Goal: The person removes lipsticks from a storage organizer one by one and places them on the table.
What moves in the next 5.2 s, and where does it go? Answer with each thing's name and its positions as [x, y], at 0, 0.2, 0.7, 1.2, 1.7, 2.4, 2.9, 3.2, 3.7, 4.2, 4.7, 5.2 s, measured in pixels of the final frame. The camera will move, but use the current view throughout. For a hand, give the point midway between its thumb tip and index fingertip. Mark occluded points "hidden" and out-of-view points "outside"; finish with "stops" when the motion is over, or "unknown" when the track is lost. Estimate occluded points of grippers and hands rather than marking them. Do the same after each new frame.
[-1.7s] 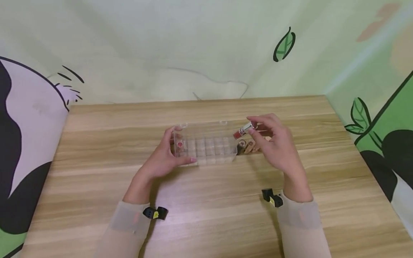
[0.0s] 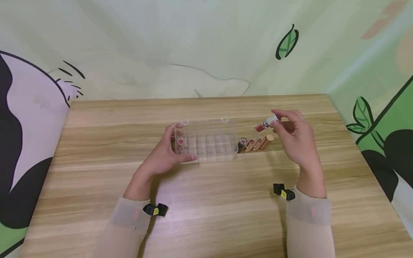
red lip gloss with white cap: [268, 123] [270, 123] [274, 123] [276, 123] [281, 124] [285, 126] [284, 130] [282, 134] [277, 139] stops
right hand: [265, 118] [267, 118] [271, 118] [273, 117] [275, 118] [279, 120] [278, 124] [274, 129] [270, 136] [267, 137] [261, 127] [217, 141]

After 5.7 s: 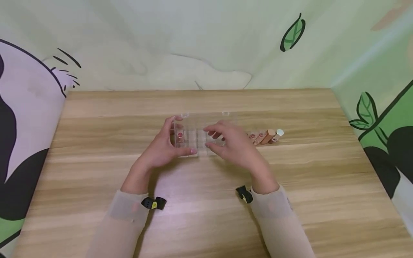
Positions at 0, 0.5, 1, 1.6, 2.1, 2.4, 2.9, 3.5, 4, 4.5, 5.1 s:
rose gold lipstick with red end: [181, 137] [181, 137] [181, 137] [180, 139] [182, 138] [183, 136] [182, 135] [184, 132] [185, 131] [187, 129] [190, 128]
right hand: [203, 137] [187, 132] [181, 133] [180, 135] [181, 133] [181, 131] [181, 129] [183, 127] [184, 125] [187, 124] [191, 122]

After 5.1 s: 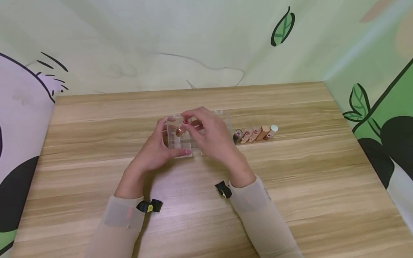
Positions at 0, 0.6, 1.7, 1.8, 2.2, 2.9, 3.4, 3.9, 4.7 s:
rose gold lipstick with red end: [183, 128] [186, 125] [199, 123] [202, 124] [209, 126] [228, 128] [238, 129] [241, 131] [244, 141]
right hand: [183, 122] [187, 121] [201, 117] [204, 118] [211, 119] [229, 123] [235, 125] [239, 127] [239, 138]

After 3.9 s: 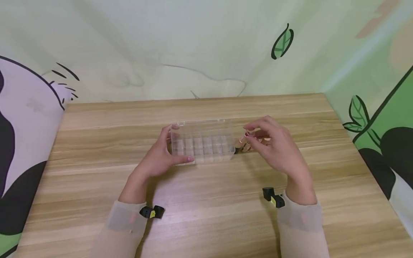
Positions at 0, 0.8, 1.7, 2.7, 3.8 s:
rose gold lipstick with red end: [243, 138] [246, 148] [241, 157] stops
right hand: [241, 134] [241, 145] [237, 153] [236, 153] [249, 133]

